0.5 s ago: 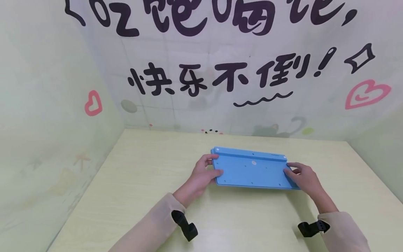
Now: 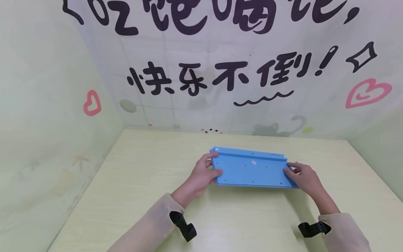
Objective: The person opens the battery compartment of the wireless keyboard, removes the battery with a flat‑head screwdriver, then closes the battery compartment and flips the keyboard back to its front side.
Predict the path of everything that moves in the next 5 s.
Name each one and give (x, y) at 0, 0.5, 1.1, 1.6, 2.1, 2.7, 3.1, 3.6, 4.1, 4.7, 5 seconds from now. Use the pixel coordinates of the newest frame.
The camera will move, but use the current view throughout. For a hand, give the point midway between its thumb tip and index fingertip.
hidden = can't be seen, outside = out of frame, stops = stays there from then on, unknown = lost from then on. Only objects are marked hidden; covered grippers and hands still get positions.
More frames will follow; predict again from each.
blue wireless keyboard with white keys: (253, 168) (251, 165) (246, 159) (244, 160) (241, 157) (243, 149) (245, 147) (251, 143) (257, 138) (266, 129) (268, 126)
left hand: (221, 162) (220, 156) (216, 148) (215, 146) (220, 142) (229, 131) (238, 124) (239, 114) (249, 120) (242, 143) (236, 154)
right hand: (288, 167) (285, 166) (280, 169) (265, 183) (259, 177) (266, 169) (264, 168) (265, 169) (264, 162) (266, 152) (267, 149)

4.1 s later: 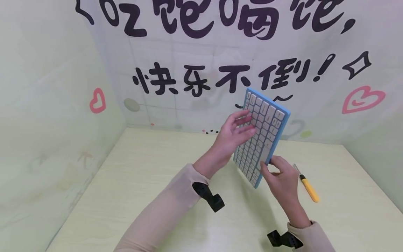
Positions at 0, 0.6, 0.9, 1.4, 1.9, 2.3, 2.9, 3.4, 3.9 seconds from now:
blue wireless keyboard with white keys: (259, 138) (267, 130) (269, 127) (268, 129) (268, 137) (262, 146) (254, 163) (247, 177) hidden
left hand: (252, 120) (244, 143) (237, 154) (232, 160) (228, 161) (219, 162) (213, 165) (209, 171) unknown
right hand: (264, 161) (267, 152) (268, 149) (269, 146) (284, 143) (304, 143) (300, 158) (288, 179) unknown

